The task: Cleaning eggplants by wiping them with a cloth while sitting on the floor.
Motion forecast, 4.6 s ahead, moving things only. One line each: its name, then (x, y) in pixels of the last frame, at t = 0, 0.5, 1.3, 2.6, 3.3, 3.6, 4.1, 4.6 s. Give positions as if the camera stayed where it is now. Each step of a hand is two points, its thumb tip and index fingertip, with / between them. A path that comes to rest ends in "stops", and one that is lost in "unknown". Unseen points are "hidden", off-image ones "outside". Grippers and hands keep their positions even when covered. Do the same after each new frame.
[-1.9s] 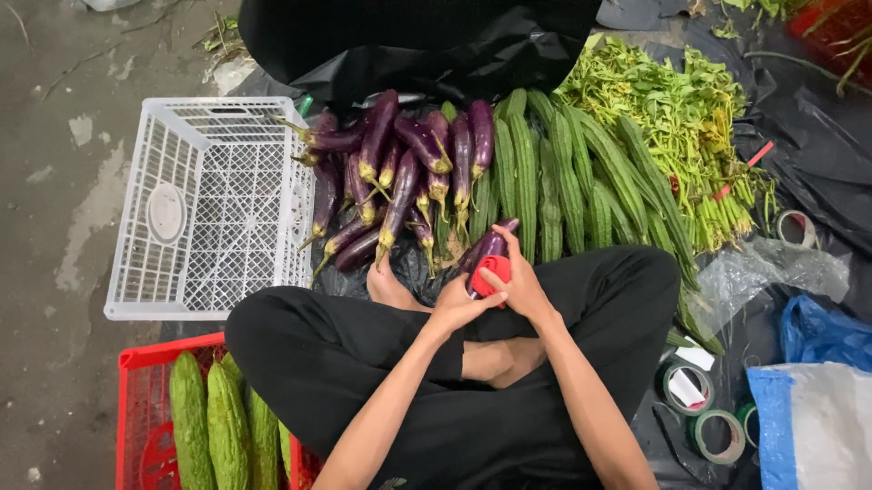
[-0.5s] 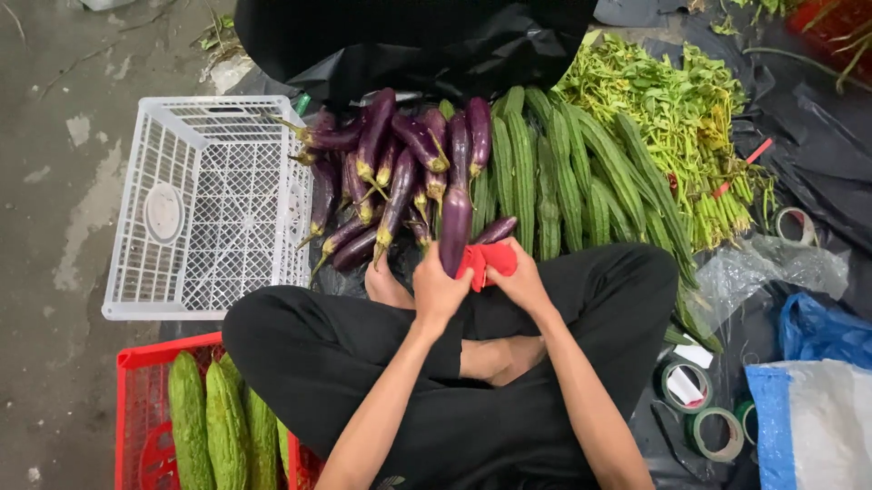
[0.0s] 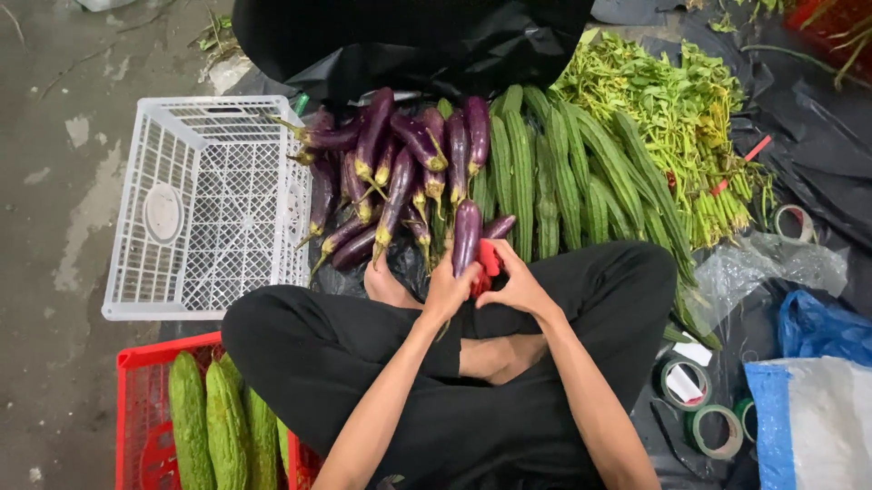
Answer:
long purple eggplant: (466, 238) (464, 247) (481, 244) (486, 262) (476, 273) (459, 246) (449, 257) (469, 253)
red cloth: (485, 265) (525, 240) (493, 268) (527, 241) (513, 253) (468, 270) (479, 264) (477, 288)
left hand: (478, 268)/(470, 266) (445, 240)/(466, 282) (457, 268)/(463, 261) (472, 277)/(468, 262) (436, 249)/(477, 281) (400, 249)/(459, 264) (430, 254)/(449, 269) (450, 259)/(469, 276)
right hand: (468, 309)/(475, 244) (519, 250)/(529, 224) (482, 270)/(491, 249) (510, 242)/(525, 231) (515, 250)/(505, 240) (461, 275)/(458, 269) (490, 272)/(473, 262) (455, 305)/(473, 274)

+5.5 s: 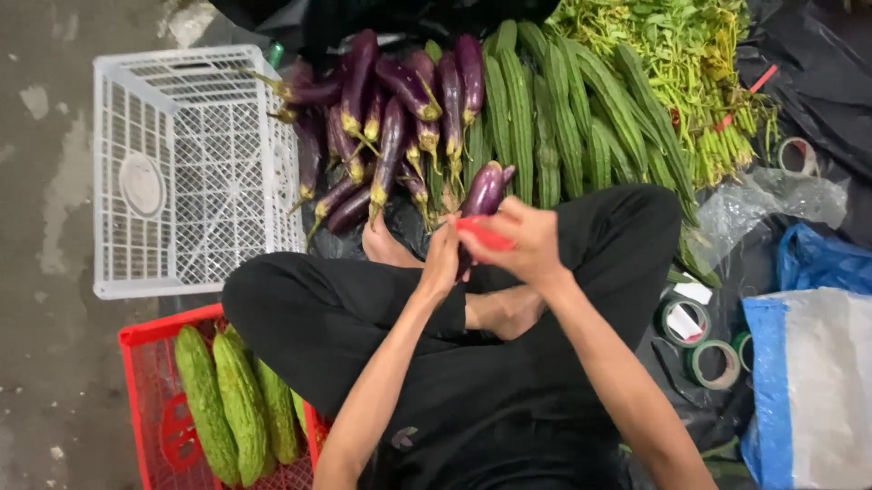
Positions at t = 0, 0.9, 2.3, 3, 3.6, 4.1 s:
long purple eggplant: (478, 207) (462, 227) (470, 238) (455, 214) (453, 222) (455, 209)
red cloth: (484, 234) (491, 214) (524, 185) (475, 236) (468, 230) (463, 243)
left hand: (446, 214)/(481, 227) (429, 215)/(474, 214) (446, 216)/(470, 278) (441, 214)/(459, 218) stops
right hand: (466, 233)/(479, 229) (466, 210)/(493, 211) (517, 168)/(511, 169) (453, 216)/(478, 232) (454, 215)/(459, 223) (450, 224)/(460, 233)

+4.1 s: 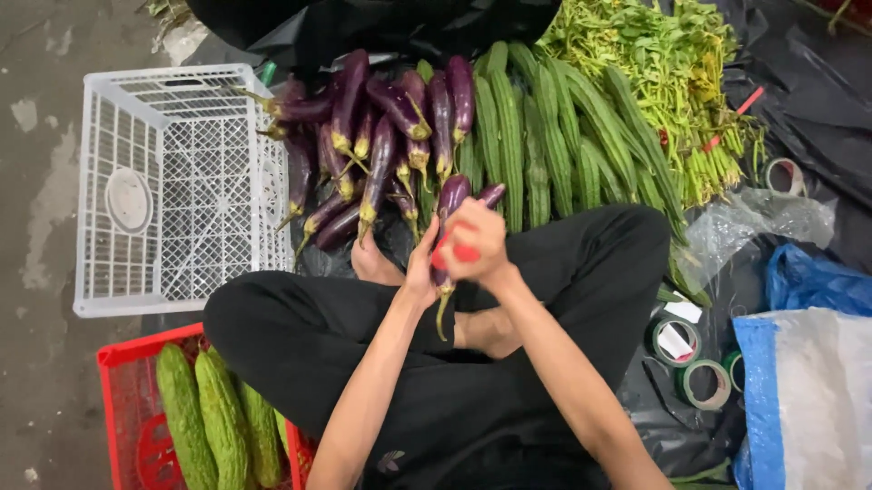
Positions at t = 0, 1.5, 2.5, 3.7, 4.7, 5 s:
long purple eggplant: (448, 220) (430, 213) (442, 220) (454, 212) (412, 213) (440, 229)
red cloth: (455, 253) (444, 269) (462, 271) (467, 242) (434, 289) (468, 215)
left hand: (433, 221)/(456, 224) (425, 209)/(448, 198) (437, 219)/(452, 225) (441, 207)/(461, 200) (374, 207)/(391, 210) (421, 218)/(445, 226)
right hand: (442, 235)/(452, 243) (436, 241)/(450, 261) (447, 241)/(462, 262) (459, 209)/(471, 232) (417, 264)/(436, 282) (464, 181)/(473, 208)

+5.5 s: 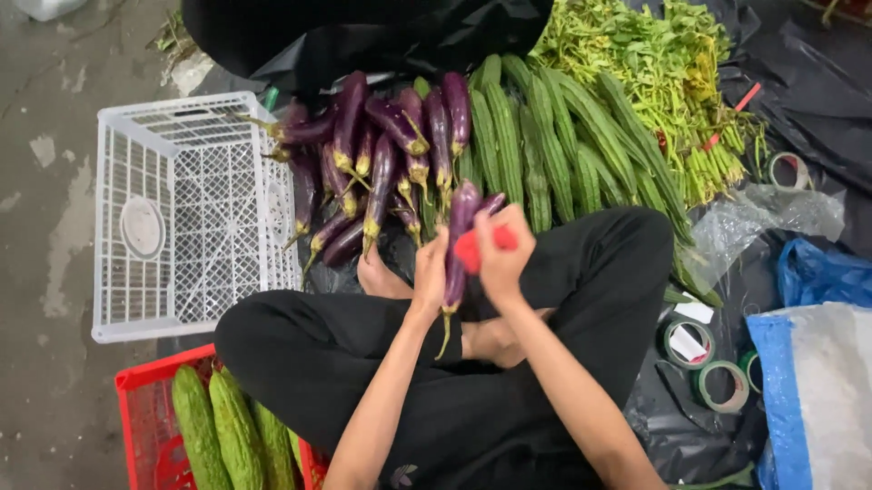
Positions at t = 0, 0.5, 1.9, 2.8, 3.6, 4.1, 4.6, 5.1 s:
long purple eggplant: (458, 242) (451, 231) (454, 245) (438, 231) (432, 226) (443, 253) (448, 245) (451, 254)
red cloth: (481, 245) (458, 269) (487, 233) (446, 276) (433, 294) (458, 199) (475, 227) (490, 203)
left hand: (443, 228)/(455, 259) (440, 230)/(448, 216) (436, 233)/(444, 214) (419, 226)/(426, 211) (419, 222)/(434, 225) (429, 232)/(442, 218) (441, 227)/(449, 198) (450, 255)/(454, 210)
right hand: (483, 215)/(486, 238) (445, 259)/(451, 238) (496, 185)/(499, 207) (430, 259)/(447, 273) (418, 268)/(436, 294) (466, 151)/(473, 188) (484, 183)/(486, 216) (480, 169)/(503, 205)

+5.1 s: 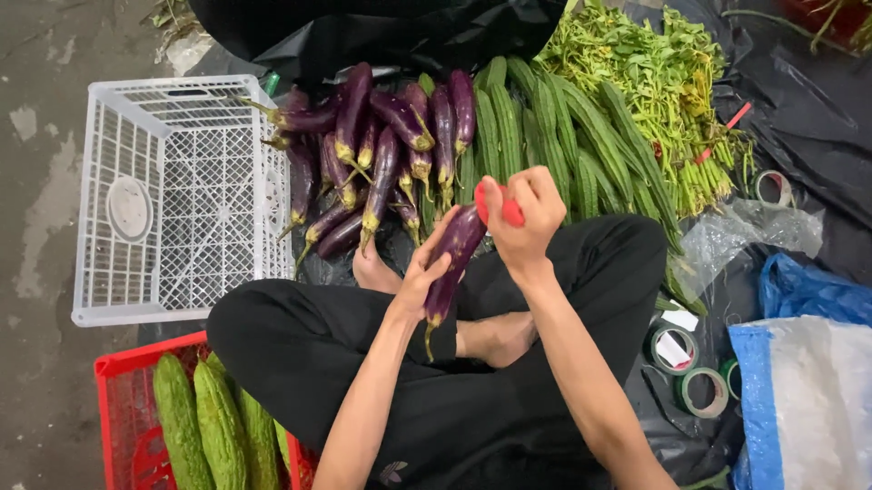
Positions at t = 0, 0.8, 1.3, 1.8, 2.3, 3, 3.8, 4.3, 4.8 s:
long purple eggplant: (452, 256) (469, 242) (453, 248) (467, 272) (468, 277) (455, 281) (415, 253) (416, 258) (380, 254)
red cloth: (497, 206) (451, 321) (430, 351) (518, 235) (500, 252) (490, 227) (440, 319) (444, 254) (449, 300)
left hand: (452, 256)/(457, 212) (456, 237)/(475, 212) (446, 225)/(460, 200) (482, 258)/(490, 232) (469, 251)/(469, 245) (473, 255)/(473, 234) (403, 216)/(413, 224) (360, 229)/(377, 222) (339, 235)/(360, 217)
right hand: (489, 172)/(510, 209) (426, 297)/(434, 303) (412, 360)/(399, 341) (528, 191)/(522, 223) (493, 232)/(496, 238) (469, 202)/(484, 210) (430, 290)/(434, 310) (436, 221)/(440, 242) (424, 308)/(442, 311)

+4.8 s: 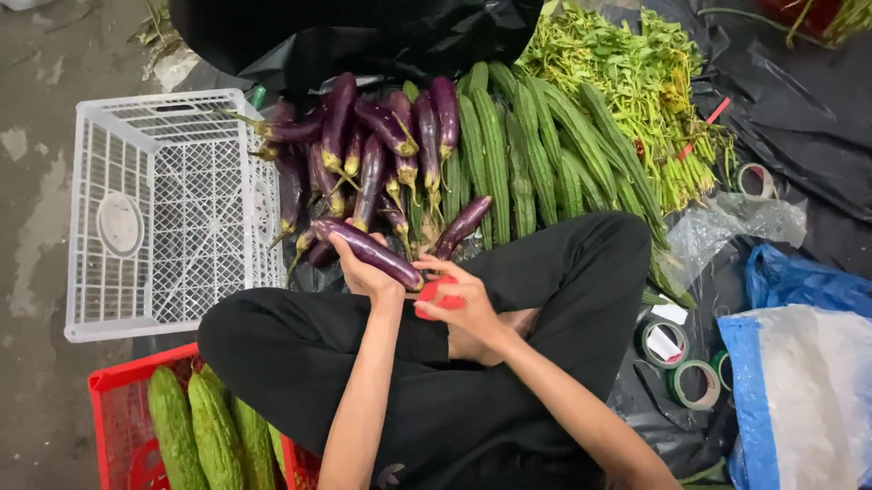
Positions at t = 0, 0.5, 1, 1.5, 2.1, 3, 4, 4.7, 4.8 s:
long purple eggplant: (369, 253) (424, 229) (387, 229) (399, 228) (371, 220) (404, 217) (383, 216) (352, 215) (354, 220)
red cloth: (439, 297) (492, 249) (474, 250) (462, 261) (487, 237) (446, 267) (447, 268) (469, 247) (455, 240)
left hand: (327, 236)/(348, 218) (445, 241)/(401, 214) (400, 220)/(390, 212) (419, 224)/(402, 211) (403, 214)/(349, 210) (432, 231)/(406, 217) (408, 219)/(385, 221) (379, 215)/(361, 209) (383, 216)/(367, 211)
right hand: (414, 305)/(432, 308) (522, 220)/(484, 227) (488, 225)/(474, 226) (455, 260)/(465, 218) (501, 229)/(508, 211) (431, 271)/(454, 288) (426, 278)/(429, 249) (458, 261)/(464, 230) (463, 257)/(467, 217)

